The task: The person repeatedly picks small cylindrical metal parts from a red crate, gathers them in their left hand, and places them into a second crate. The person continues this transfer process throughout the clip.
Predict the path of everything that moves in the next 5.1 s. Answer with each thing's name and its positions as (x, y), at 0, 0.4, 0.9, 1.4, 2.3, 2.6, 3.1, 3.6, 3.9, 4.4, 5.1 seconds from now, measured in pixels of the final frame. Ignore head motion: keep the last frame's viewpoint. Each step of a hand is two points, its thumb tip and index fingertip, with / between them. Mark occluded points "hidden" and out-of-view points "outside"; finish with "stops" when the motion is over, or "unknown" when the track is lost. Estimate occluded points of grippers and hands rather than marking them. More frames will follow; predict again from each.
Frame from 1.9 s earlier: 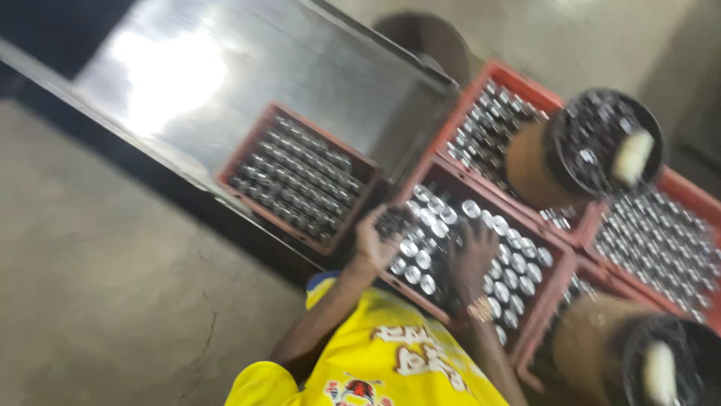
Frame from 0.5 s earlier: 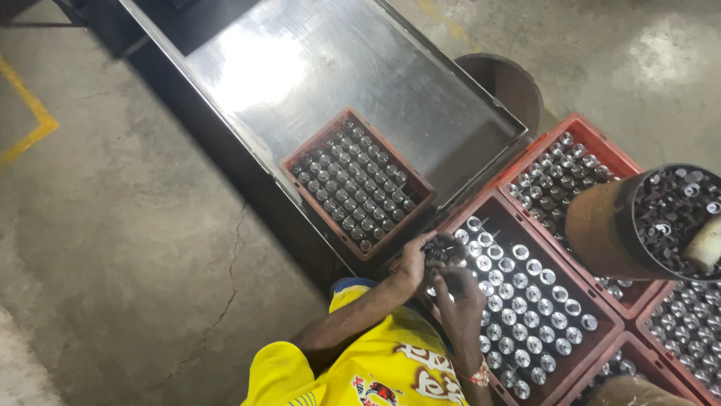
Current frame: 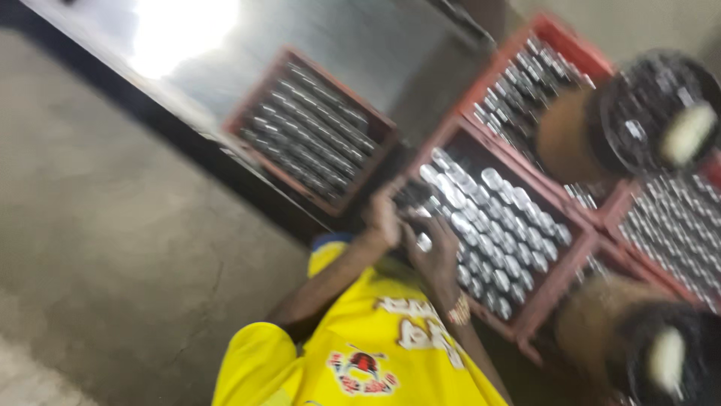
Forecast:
handful of small dark caps: (412, 196) (406, 200) (413, 189) (422, 189) (420, 193) (423, 207) (416, 205) (416, 199) (419, 205) (426, 212) (411, 207)
left hand: (400, 174)/(405, 179) (392, 181)/(409, 185) (401, 169)/(414, 172) (412, 162)/(432, 164) (408, 172)/(423, 176) (408, 186)/(415, 187) (406, 186)/(422, 192) (404, 182)/(420, 186) (416, 183)/(444, 184) (423, 207)/(428, 195) (407, 189)/(428, 192)
right hand: (407, 229)/(410, 219) (501, 221)/(511, 220) (475, 216)/(486, 208) (428, 207)/(434, 199) (414, 221)/(421, 213) (417, 227)/(424, 226) (511, 233)/(518, 231) (506, 238)/(512, 230) (444, 222)/(450, 215) (451, 231)/(456, 225) (533, 245)/(542, 242)

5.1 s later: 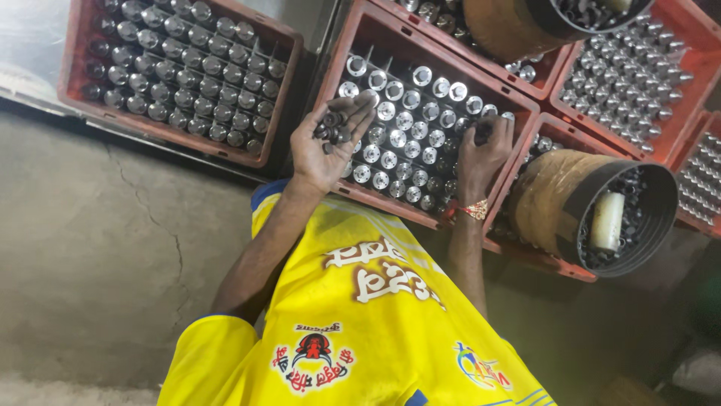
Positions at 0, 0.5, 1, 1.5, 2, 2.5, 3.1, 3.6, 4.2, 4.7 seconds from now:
handful of small dark caps: (332, 127) (335, 125) (343, 129) (338, 133) (336, 128) (349, 138) (356, 146) (357, 143) stops
left hand: (321, 106)/(346, 104) (325, 105)/(348, 102) (333, 106)/(368, 95) (327, 107)/(356, 102) (325, 105)/(350, 102) (340, 107)/(379, 100) (355, 120)/(388, 120) (356, 117)/(383, 121) (348, 110)/(375, 117) (352, 112)/(389, 106)
right hand: (474, 129)/(481, 124) (455, 144)/(464, 129) (358, 151)/(364, 139) (464, 142)/(475, 138) (466, 155)/(481, 140) (373, 149)/(379, 138) (376, 146)/(386, 141) (476, 141)/(493, 144) (491, 149)/(504, 145) (364, 147)/(373, 134)

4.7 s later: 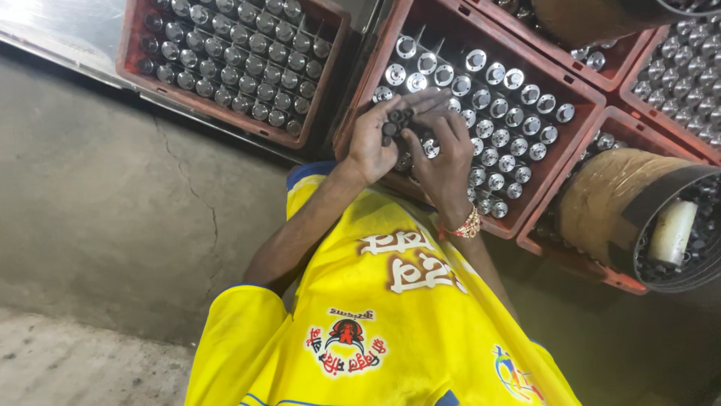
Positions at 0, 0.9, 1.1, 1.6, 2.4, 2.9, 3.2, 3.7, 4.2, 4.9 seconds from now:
handful of small dark caps: (398, 124) (387, 131) (385, 132) (359, 123) (344, 100) (343, 101) (350, 94) (357, 95) (366, 98) (349, 100)
left hand: (397, 96)/(437, 91) (386, 101)/(417, 94) (384, 104)/(414, 99) (348, 100)/(382, 87) (331, 75)/(358, 61) (332, 74)/(358, 63) (338, 70)/(367, 60) (342, 70)/(365, 66) (349, 76)/(367, 78) (327, 84)/(343, 85)
right hand: (407, 134)/(418, 121) (408, 122)/(415, 112) (408, 126)/(414, 119) (426, 94)/(433, 84) (392, 72)/(396, 60) (392, 70)/(396, 65) (395, 94)/(397, 75) (353, 131)/(352, 120) (357, 136)/(355, 128) (427, 92)/(436, 87)

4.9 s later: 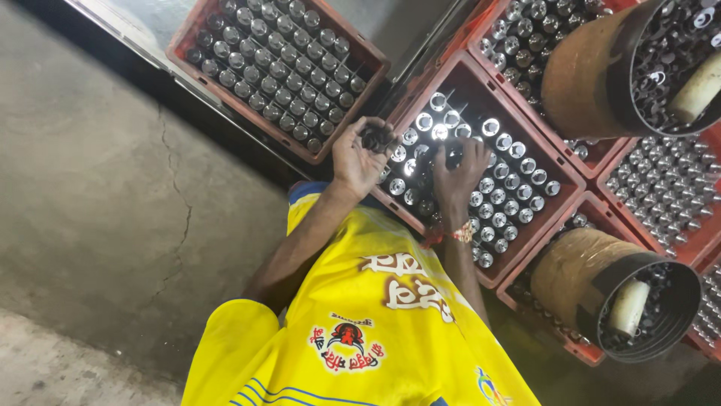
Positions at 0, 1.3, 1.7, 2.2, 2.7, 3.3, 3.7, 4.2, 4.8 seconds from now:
handful of small dark caps: (375, 136) (385, 138) (386, 133) (401, 143) (403, 156) (380, 140) (378, 142) (378, 167) (377, 195)
left hand: (359, 119)/(374, 122) (372, 120)/(399, 116) (371, 115)/(396, 114) (387, 121)/(408, 117) (392, 133)/(418, 135) (367, 122)/(393, 121) (365, 124)/(391, 123) (369, 148)/(397, 149) (386, 184)/(381, 205)
right hand: (442, 147)/(450, 144) (438, 150)/(446, 148) (440, 166)/(448, 155) (398, 159)/(405, 148) (418, 170)/(424, 166) (454, 171)/(463, 170) (493, 184)/(493, 186) (419, 209)/(425, 204) (419, 230)/(417, 205)

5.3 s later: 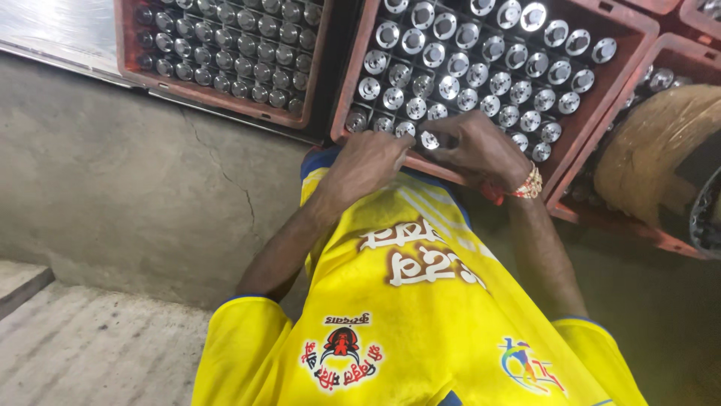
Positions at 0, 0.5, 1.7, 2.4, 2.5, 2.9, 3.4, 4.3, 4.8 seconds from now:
left hand: (401, 153)/(401, 148) (396, 153)/(401, 148) (410, 168)/(393, 156) (381, 162)/(381, 159) (385, 164)/(385, 159) (378, 161)/(373, 158) (386, 155)/(376, 155) (389, 147)/(385, 148) (393, 129)/(397, 126)
right hand: (432, 151)/(419, 127) (433, 161)/(425, 132) (423, 156)/(427, 133) (429, 155)/(422, 129) (426, 160)/(421, 132) (427, 162)/(424, 148) (434, 152)/(414, 138) (407, 146)/(413, 139) (428, 137)/(428, 131)

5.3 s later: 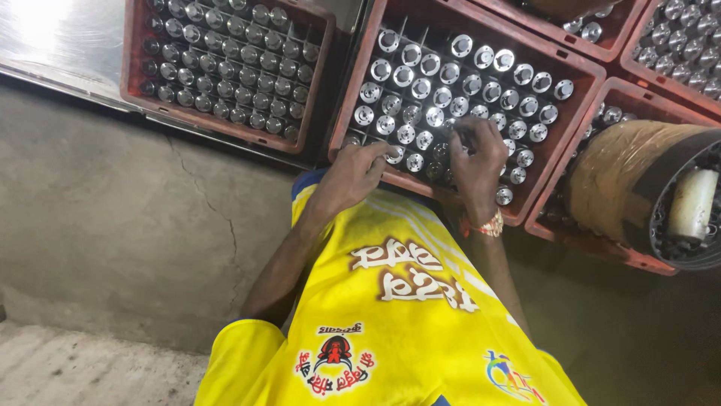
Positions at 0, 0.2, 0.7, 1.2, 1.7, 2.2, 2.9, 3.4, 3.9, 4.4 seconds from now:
handful of small dark caps: hidden hidden hidden hidden (398, 85) (402, 101) (402, 104) (404, 108) (401, 107) (398, 110)
left hand: (381, 160)/(394, 151) (383, 157)/(394, 150) (381, 158)/(392, 151) (389, 124)/(401, 120) (393, 55)/(418, 48) (389, 79)/(415, 81) (384, 86)/(404, 90) (384, 85)/(421, 84) (386, 87)/(419, 87) (386, 90)/(416, 93)
right hand: (456, 134)/(459, 128) (448, 119)/(450, 115) (461, 110)/(465, 108) (448, 126)/(453, 99) (390, 112)/(391, 99) (395, 132)/(401, 130) (471, 125)/(483, 122) (409, 125)/(419, 110) (462, 118)/(474, 111) (492, 131)/(506, 126)

